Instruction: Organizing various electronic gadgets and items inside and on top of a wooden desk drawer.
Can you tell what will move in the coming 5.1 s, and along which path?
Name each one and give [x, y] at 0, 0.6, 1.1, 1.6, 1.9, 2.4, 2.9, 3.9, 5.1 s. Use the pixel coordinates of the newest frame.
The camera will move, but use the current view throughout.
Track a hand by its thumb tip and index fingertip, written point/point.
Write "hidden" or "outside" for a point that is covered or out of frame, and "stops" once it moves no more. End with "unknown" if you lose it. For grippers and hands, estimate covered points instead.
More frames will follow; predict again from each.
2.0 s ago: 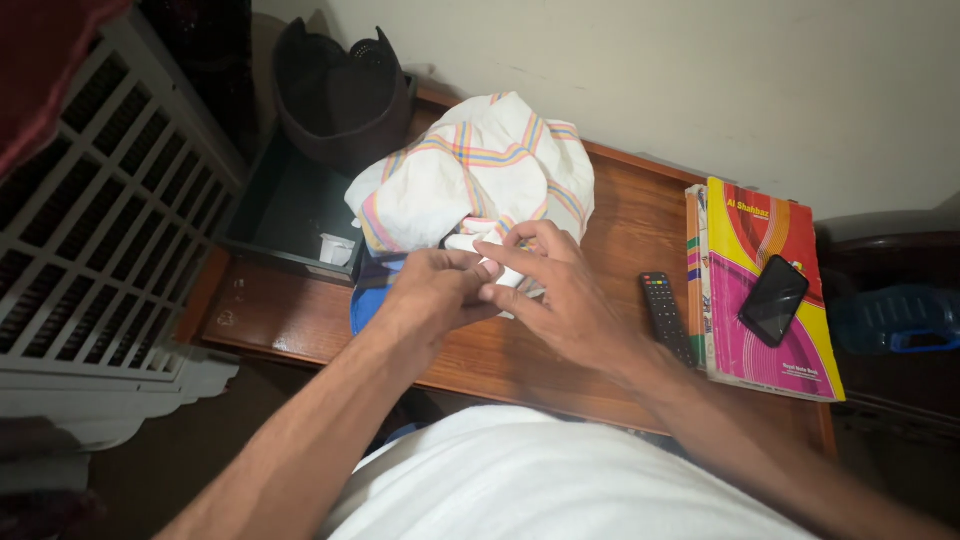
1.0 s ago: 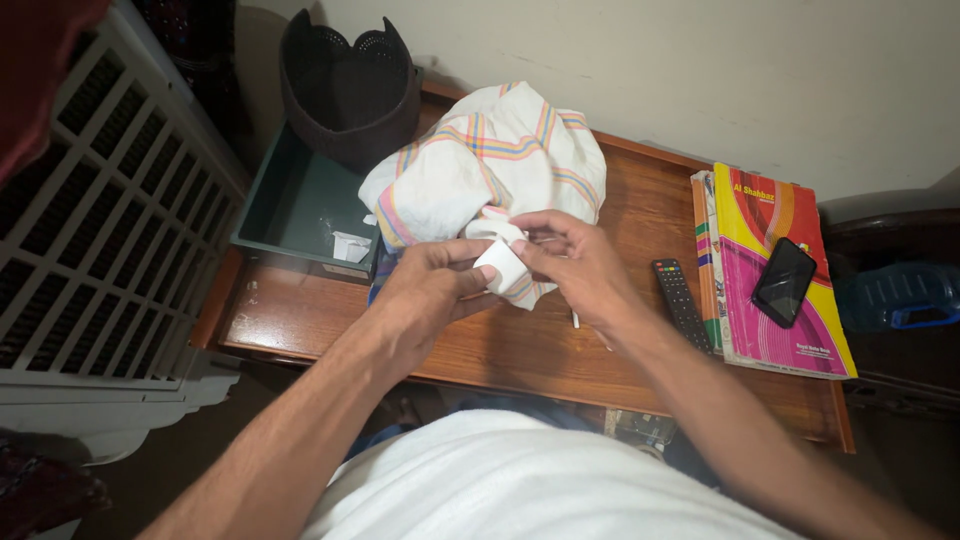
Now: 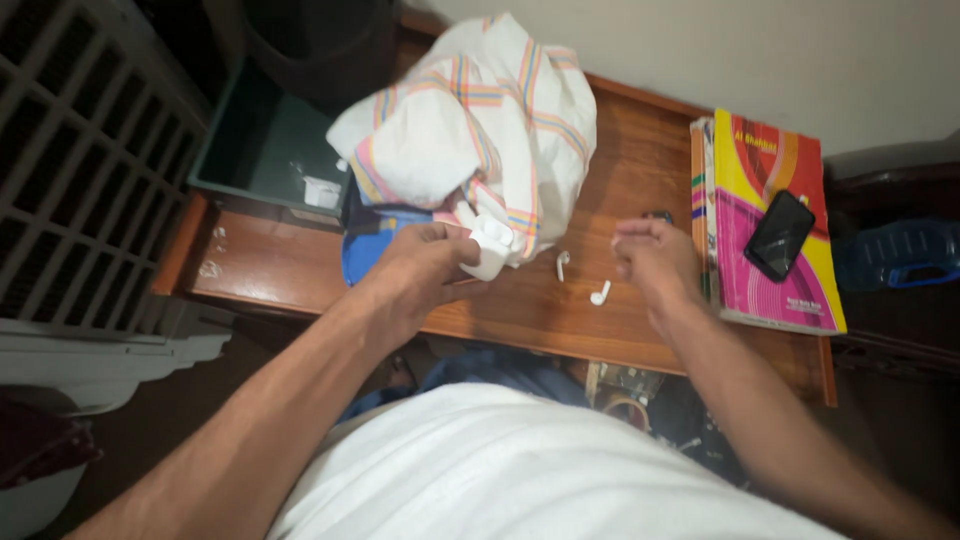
white earbud charging case: [489, 251] [547, 292] [549, 262] [552, 258] [547, 256] [549, 257] [548, 256] [519, 250] [531, 242]
white wireless earbud: [600, 294] [593, 279] [630, 253] [583, 262] [577, 258] [586, 241] hidden hidden hidden
white wireless earbud: [561, 266] [561, 266] [561, 266] [561, 266] [561, 266] [561, 266] [564, 270] [567, 276] [559, 235]
left hand: [476, 251]/[486, 243] [537, 305]/[541, 285] [553, 296]/[550, 258] [559, 291]/[550, 260] [554, 290]/[547, 258] [550, 288]/[547, 258] [553, 278]/[551, 254] [525, 273]/[519, 229] [538, 270]/[533, 227]
right hand: [615, 242]/[617, 226] [598, 292]/[597, 284] [651, 252]/[639, 232] [584, 273]/[584, 255] [577, 272]/[575, 252] [591, 241]/[587, 223] [571, 255]/[562, 234] [567, 291]/[577, 271] [555, 247]/[568, 228]

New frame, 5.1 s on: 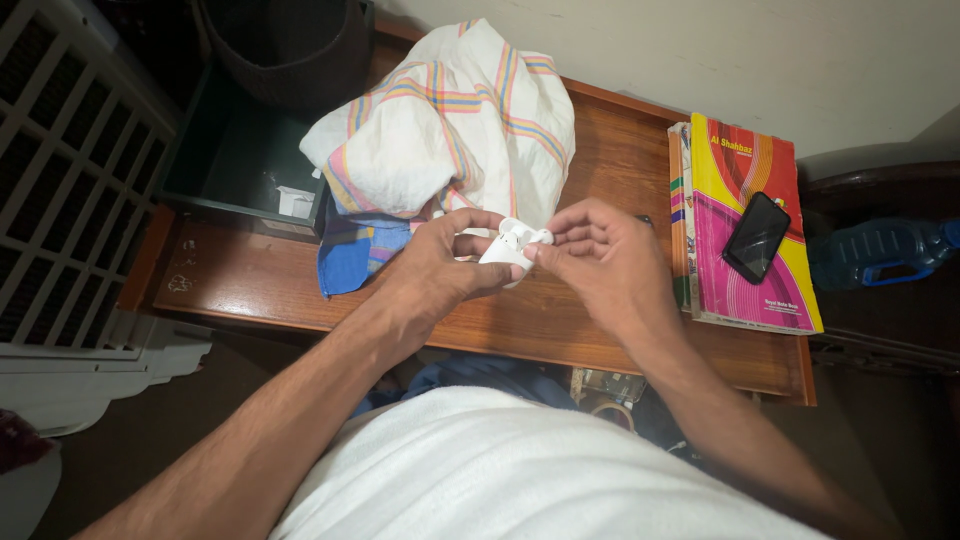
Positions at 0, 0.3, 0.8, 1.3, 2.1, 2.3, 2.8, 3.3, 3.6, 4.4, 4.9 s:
white earbud charging case: [510, 246] [523, 241] [550, 258] [724, 181] [736, 195] [736, 195] [736, 195] [736, 195] [736, 195] hidden hidden
black remote control with colored buttons: [645, 222] [645, 222] [645, 222] [645, 222] [645, 222] [669, 273] [650, 310] [655, 482] outside outside outside
left hand: [517, 274]/[512, 231] [528, 266]/[521, 233] [542, 256]/[525, 244] [511, 241]/[509, 254] [493, 253]/[497, 267] [485, 259]/[491, 273] [475, 277]/[483, 287] [505, 318]/[503, 332] [531, 338]/[526, 344] [610, 509]/[594, 498] outside/[602, 539]
right hand: [533, 251]/[547, 231] [528, 271]/[548, 212] [544, 297]/[550, 238] [704, 200]/[734, 183] [673, 245]/[694, 236] [622, 312]/[668, 289] [659, 320]/[655, 306] [684, 495]/[656, 464] outside/[725, 536] [630, 534]/[638, 509] [658, 539]/[663, 524]

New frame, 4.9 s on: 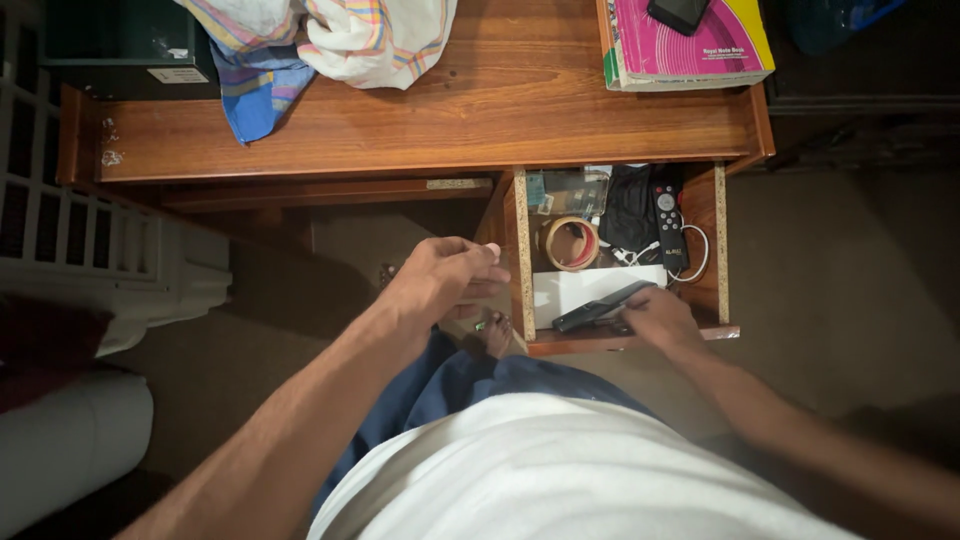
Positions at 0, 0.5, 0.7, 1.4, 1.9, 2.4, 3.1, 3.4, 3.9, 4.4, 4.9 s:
small clear plastic box: [576, 193] [576, 193] [561, 201] [654, 196] stops
blue and black keypad phone: [535, 189] [535, 189] [535, 189] [535, 189] [535, 189] [535, 189] [535, 189] [535, 183] [570, 235] [547, 212] [466, 207]
left hand: [494, 247]/[497, 260] [455, 264]/[463, 278] [431, 274]/[443, 290] [475, 254]/[482, 268] [451, 256]/[461, 272] [417, 255]/[427, 275] [413, 270]/[426, 286] [414, 270]/[426, 288] [447, 261]/[457, 276] [510, 207]/[515, 235] [481, 161]/[491, 188]
right hand: [620, 316]/[628, 306] [609, 220]/[615, 197] [589, 210]/[588, 197] [665, 219]/[667, 212] [558, 212]/[553, 201] [539, 204]/[543, 205] [538, 203]/[537, 198] [540, 199]/[547, 189] [597, 247]/[592, 241] [592, 218]/[585, 203] [555, 231]/[535, 193]

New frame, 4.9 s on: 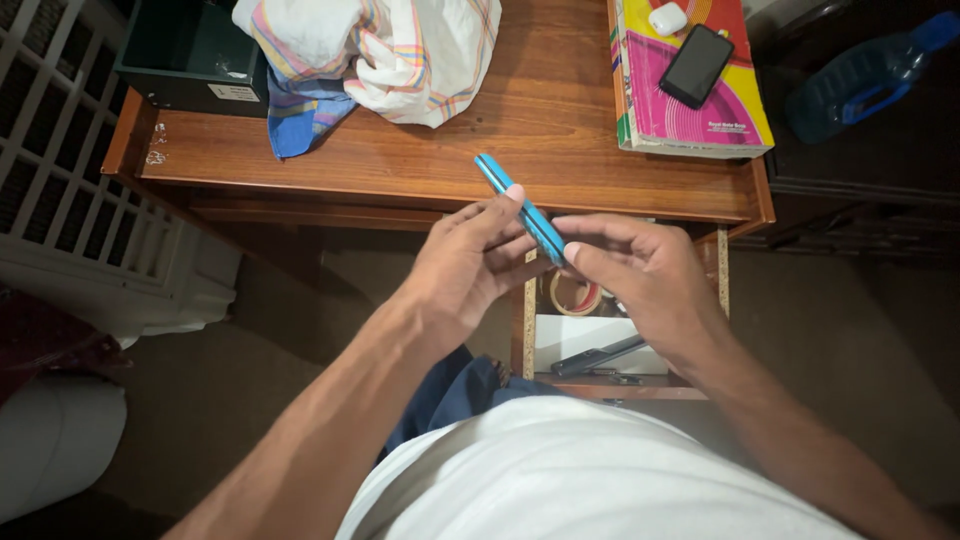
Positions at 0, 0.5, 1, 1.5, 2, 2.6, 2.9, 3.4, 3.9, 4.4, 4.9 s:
blue and black keypad phone: [522, 212] [525, 204] [520, 130] outside outside outside outside outside outside outside outside
blue phone back cover: [526, 208] [531, 202] [525, 127] outside outside [478, 77] [523, 158] [409, 21] stops
red phone battery: hidden hidden hidden hidden hidden [378, 34] [364, 35] [393, 46] [410, 50] [412, 48] [420, 62]
left hand: [514, 189]/[519, 215] [529, 190]/[529, 202] [533, 148]/[535, 158] [488, 64]/[507, 77] [424, 53]/[458, 56] outside/[405, 8] outside/[401, 8] [387, 2]/[425, 23] [397, 19]/[438, 32] [399, 18]/[436, 30] [409, 30]/[446, 43]
right hand: [573, 259]/[557, 225] [572, 263]/[563, 238] [551, 230]/[551, 199] [506, 93]/[516, 91] [435, 5]/[439, 17] [544, 97]/[532, 96] [564, 178]/[557, 185] [476, 72]/[492, 63] [381, 101]/[422, 19] [389, 92]/[424, 17] [392, 103]/[432, 31]

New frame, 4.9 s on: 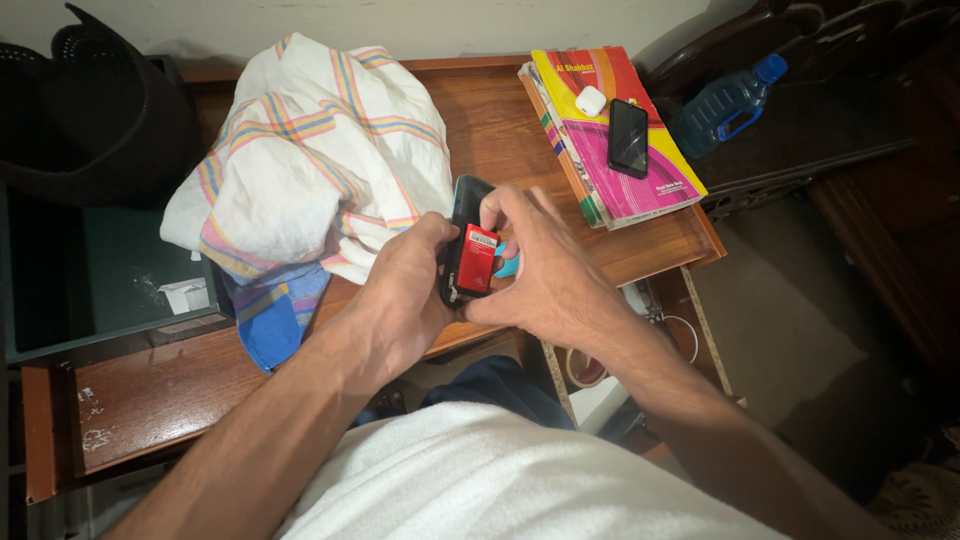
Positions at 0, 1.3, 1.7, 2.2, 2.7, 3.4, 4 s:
blue and black keypad phone: [468, 241] [482, 234] [485, 233] [481, 227] [478, 222] [484, 229] [489, 232]
red phone battery: [477, 260] [491, 243] [495, 241] [543, 207] [552, 219] [564, 237] [562, 230]
small white SIM card: hidden hidden hidden [488, 254] [490, 246] [488, 245] [477, 229]
left hand: [451, 229]/[484, 225] [460, 217]/[493, 223] [458, 217]/[494, 220] [454, 212]/[495, 217] [451, 211]/[497, 209] [457, 221]/[495, 224] [462, 222]/[506, 223]
right hand: [470, 315]/[488, 231] [499, 229]/[490, 208] [506, 231]/[495, 207] [566, 191]/[560, 180] [524, 229]/[534, 236] [491, 245]/[519, 244] [487, 227]/[518, 240]

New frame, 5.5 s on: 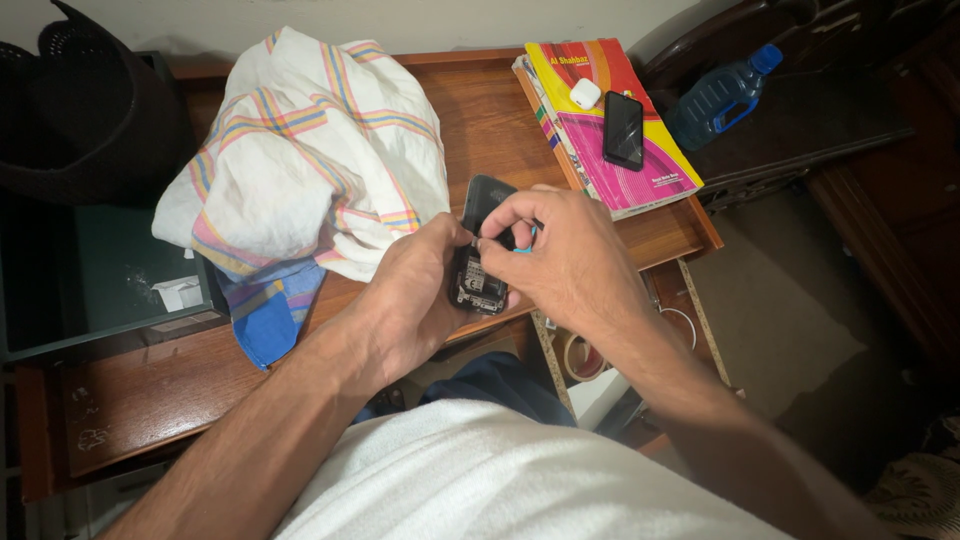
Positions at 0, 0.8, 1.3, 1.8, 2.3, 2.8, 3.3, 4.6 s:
red phone battery: hidden hidden hidden hidden hidden hidden [591, 225] [499, 241]
left hand: [463, 235]/[493, 237] [462, 230]/[493, 231] [459, 229]/[494, 228] [461, 230]/[499, 229] [458, 224]/[498, 223] [457, 224]/[489, 224] [465, 218]/[498, 218] [457, 219]/[499, 215]
right hand: [483, 255]/[494, 240] [483, 257]/[492, 239] [486, 254]/[488, 241] [486, 249]/[488, 236] [500, 244]/[492, 225] [497, 245]/[487, 218] [615, 186]/[575, 175] [510, 225]/[496, 196]

